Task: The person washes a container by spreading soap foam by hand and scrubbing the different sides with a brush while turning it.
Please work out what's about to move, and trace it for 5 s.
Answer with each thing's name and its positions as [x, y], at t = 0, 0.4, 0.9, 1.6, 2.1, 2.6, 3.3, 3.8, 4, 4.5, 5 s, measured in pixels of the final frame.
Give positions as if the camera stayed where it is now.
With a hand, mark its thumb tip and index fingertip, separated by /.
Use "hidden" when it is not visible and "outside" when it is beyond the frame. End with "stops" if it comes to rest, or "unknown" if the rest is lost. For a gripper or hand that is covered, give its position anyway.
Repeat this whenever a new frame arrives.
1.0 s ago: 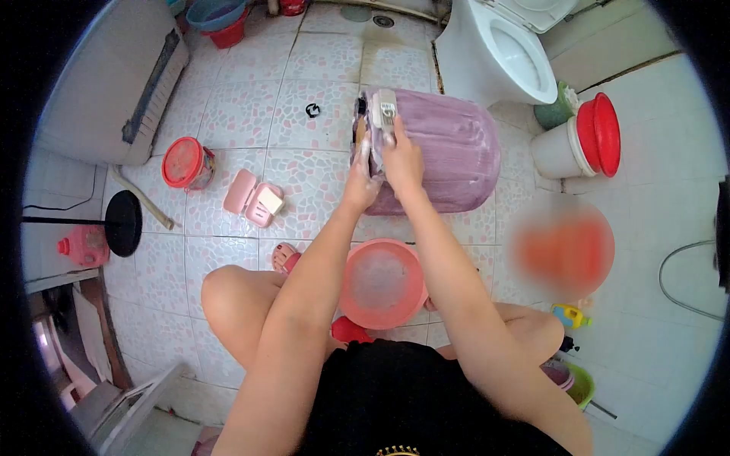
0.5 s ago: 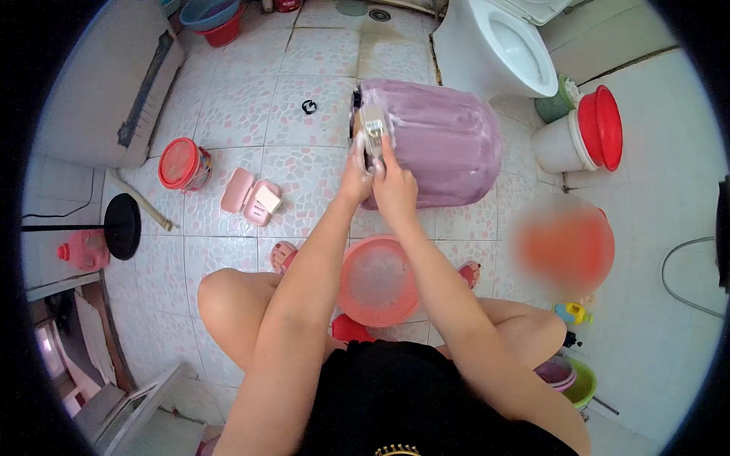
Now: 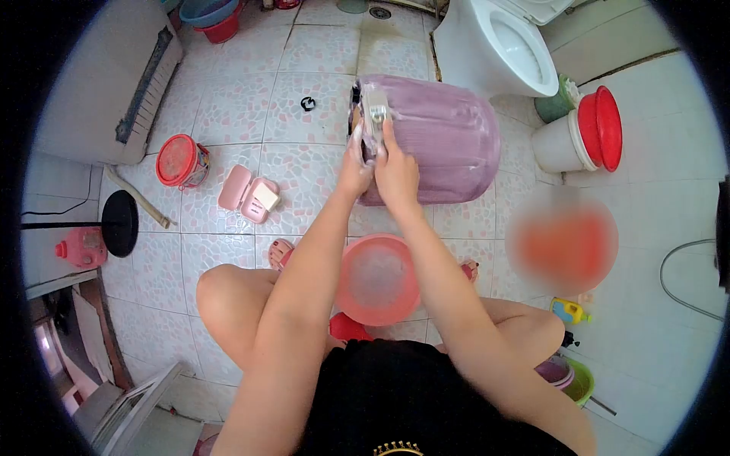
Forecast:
grey-handled scrub brush: [378, 119] [374, 120] [376, 103] [417, 190] [423, 143] [452, 130] [401, 131] [441, 141] [377, 148] [462, 153] [378, 155]
left hand: [374, 160]/[361, 121] [371, 160]/[361, 121] [372, 152]/[360, 115] [384, 161]/[364, 123] [374, 183]/[358, 174] [368, 159]/[354, 154] stops
right hand: [379, 150]/[387, 124] [378, 154]/[385, 125] [375, 134]/[384, 107] [419, 217]/[433, 196] [425, 166]/[421, 174] [457, 145]/[453, 159] [409, 147]/[408, 160] [438, 157]/[429, 171] [382, 162]/[378, 178] [466, 167]/[463, 185] [383, 171]/[378, 185]

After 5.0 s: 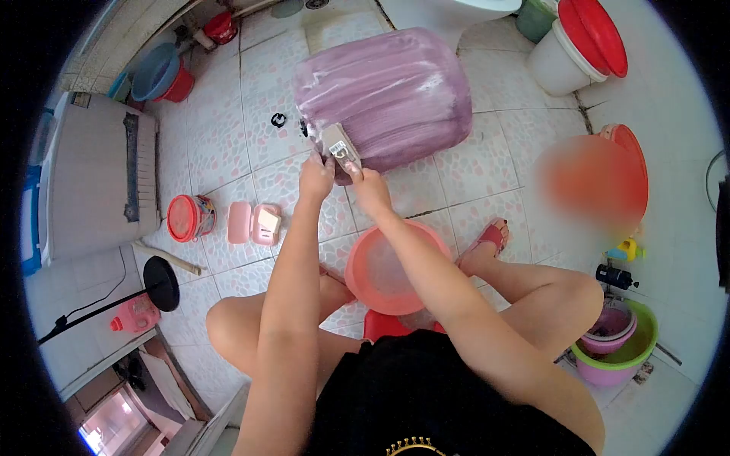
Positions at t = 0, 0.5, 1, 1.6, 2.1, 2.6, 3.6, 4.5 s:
grey-handled scrub brush: [342, 152] [444, 115] [341, 162] [316, 126] [311, 118] [335, 164] [364, 63] [368, 86]
left hand: [332, 157]/[321, 155] [334, 155]/[321, 153] [332, 165]/[322, 151] [335, 166]/[321, 148] [338, 166]/[321, 151] [333, 174]/[323, 155] [338, 158]/[318, 151] [305, 93]/[289, 86]
right hand: [350, 166]/[355, 180] [454, 132]/[459, 147] [349, 177]/[359, 196] [324, 141]/[342, 154] [320, 131]/[340, 144] [341, 181]/[358, 193] [379, 70]/[376, 56] [389, 88]/[384, 76]

